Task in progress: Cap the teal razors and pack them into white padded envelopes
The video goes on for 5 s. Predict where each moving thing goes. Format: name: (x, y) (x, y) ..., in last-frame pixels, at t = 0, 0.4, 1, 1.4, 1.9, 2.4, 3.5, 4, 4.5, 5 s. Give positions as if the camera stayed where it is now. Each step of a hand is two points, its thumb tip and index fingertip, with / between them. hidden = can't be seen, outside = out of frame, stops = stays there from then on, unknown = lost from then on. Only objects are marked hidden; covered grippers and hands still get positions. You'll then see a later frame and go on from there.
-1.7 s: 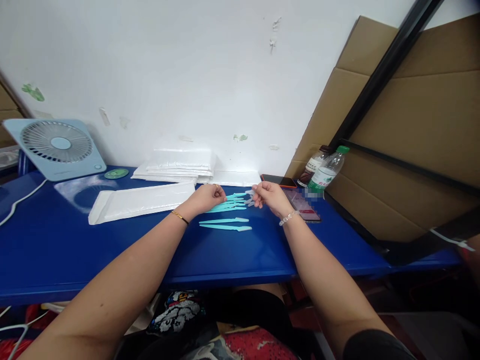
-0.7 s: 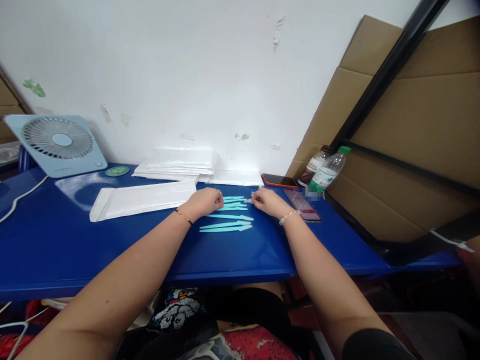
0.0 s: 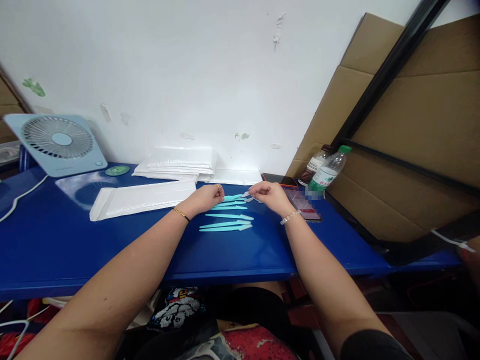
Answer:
left hand: (223, 199)/(221, 200) (224, 199)/(222, 200) (229, 211)/(228, 211) (224, 208)/(221, 207) (226, 209)/(223, 208) (224, 203)/(223, 200) (223, 205)/(223, 206) (227, 207)/(224, 208) (223, 197)/(222, 194) (221, 197)/(219, 198)
right hand: (252, 195)/(251, 194) (253, 194)/(250, 194) (252, 204)/(248, 204) (253, 203)/(253, 202) (248, 209)/(250, 209) (270, 197)/(266, 196) (252, 206)/(249, 206) (248, 207)/(246, 207) (265, 195)/(262, 194) (265, 196)/(265, 199)

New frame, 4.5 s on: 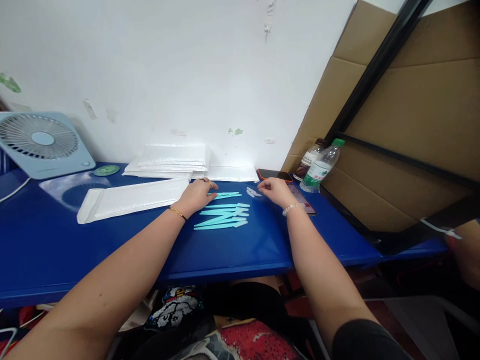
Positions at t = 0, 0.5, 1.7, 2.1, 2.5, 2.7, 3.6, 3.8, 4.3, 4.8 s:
bunch of teal razors: (223, 214) (223, 214) (223, 214) (223, 214) (223, 214) (223, 214) (223, 214) (223, 214) (230, 218) (229, 226)
left hand: (217, 194)/(217, 191) (215, 194)/(213, 195) (216, 198)/(215, 198) (216, 198)/(214, 200) (219, 202)/(218, 203) (223, 207)/(220, 207) (217, 195)/(215, 196) (222, 197)/(218, 199) (221, 228)/(224, 217) (223, 230)/(225, 224)
right hand: (261, 190)/(257, 190) (260, 192)/(260, 194) (250, 197)/(250, 197) (251, 199)/(251, 199) (245, 202)/(246, 201) (247, 204)/(247, 204) (243, 195)/(242, 197) (240, 198)/(239, 200) (235, 231)/(233, 215) (237, 232)/(232, 222)

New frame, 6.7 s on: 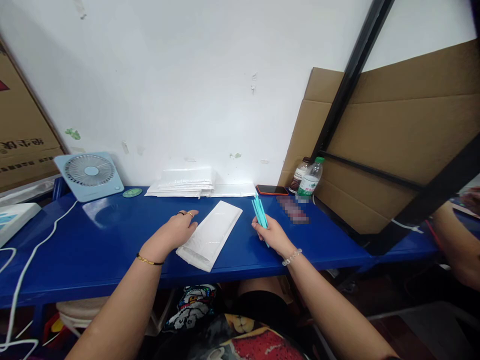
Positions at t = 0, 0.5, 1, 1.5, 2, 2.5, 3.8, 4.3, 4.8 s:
white padded envelope: (212, 235) (245, 240) (233, 227) (230, 224) (237, 213) (227, 202) (241, 236) (243, 164) (232, 188)
bunch of teal razors: (260, 215) (277, 205) (280, 231) (265, 218) (260, 207) hidden hidden hidden hidden
left hand: (200, 224)/(200, 215) (237, 266)/(255, 220) (243, 241)/(248, 221) (240, 236)/(246, 213) (242, 224)/(247, 205) (231, 204)/(245, 196) (228, 263)/(237, 258) (220, 253)/(224, 239) (221, 255)/(226, 241)
right hand: (254, 224)/(255, 224) (271, 217)/(272, 217) (292, 235)/(289, 234) (276, 214)/(274, 215) (265, 208)/(252, 199) (250, 181)/(252, 180) (249, 263)/(246, 262) (263, 163)/(265, 166) (245, 181)/(248, 182)

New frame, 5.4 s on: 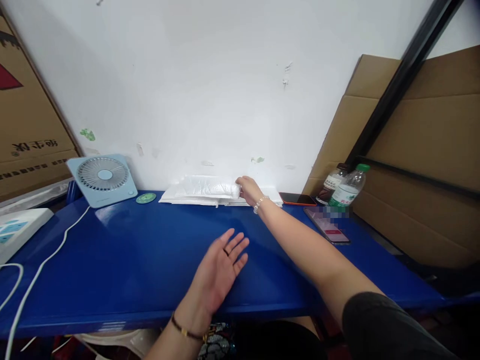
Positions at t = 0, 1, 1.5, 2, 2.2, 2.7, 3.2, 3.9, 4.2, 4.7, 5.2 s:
white padded envelope: hidden (253, 191) (238, 189) (192, 218) (179, 227) (172, 238) stops
bunch of teal razors: hidden hidden (303, 229) (283, 234) (280, 237) (284, 245) (295, 259) stops
left hand: (231, 236)/(234, 230) (258, 180)/(243, 175) (241, 172)/(230, 171) unknown

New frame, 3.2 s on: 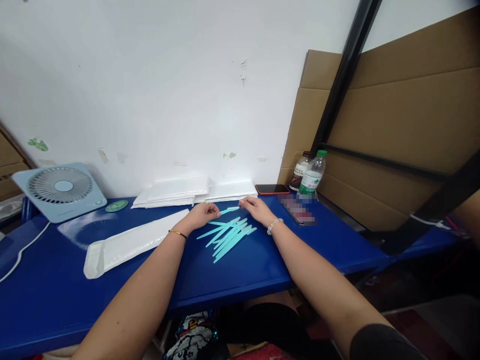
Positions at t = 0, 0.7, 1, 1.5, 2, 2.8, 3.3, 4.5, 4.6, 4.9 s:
left hand: (223, 215)/(219, 217) (222, 214)/(220, 212) (228, 218)/(224, 220) (223, 215)/(220, 214) (229, 217)/(224, 222) (223, 223)/(219, 224) (222, 217)/(220, 213) (225, 215)/(224, 208) (229, 217)/(226, 212) (231, 223)/(230, 224)
right hand: (239, 203)/(241, 209) (239, 218)/(240, 217) (240, 215)/(242, 215) (247, 221)/(248, 218) (245, 219)/(246, 219) (238, 223)/(241, 222) (243, 225)/(243, 221) (243, 234)/(244, 230) (242, 230)/(243, 228) (239, 222)/(240, 219)

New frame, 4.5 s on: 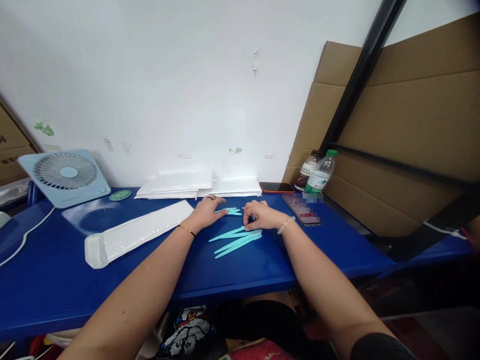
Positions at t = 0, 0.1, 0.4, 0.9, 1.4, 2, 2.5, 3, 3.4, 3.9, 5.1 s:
teal razor: hidden hidden hidden (239, 246) (239, 246) (239, 246) (239, 246) (235, 248) (235, 211) (230, 203) (232, 234)
teal razor: hidden hidden (236, 235) (236, 235) (236, 235) (235, 237) (237, 215) hidden hidden hidden hidden
left hand: (228, 211)/(227, 204) (232, 212)/(229, 207) (233, 219)/(232, 220) (226, 215)/(226, 209) (240, 221)/(238, 222) (227, 217)/(225, 208) (230, 214)/(228, 218) (226, 212)/(224, 204) (234, 213)/(230, 218) (230, 204)/(228, 211) (233, 224)/(231, 222)
right hand: (245, 230)/(246, 227) (244, 227)/(246, 224) (242, 218)/(243, 215) (251, 223)/(251, 221) (246, 223)/(247, 221) (251, 230)/(250, 224) (248, 215)/(250, 215) (254, 240)/(253, 234) (249, 211)/(251, 212) (250, 200)/(248, 196) (260, 216)/(254, 214)

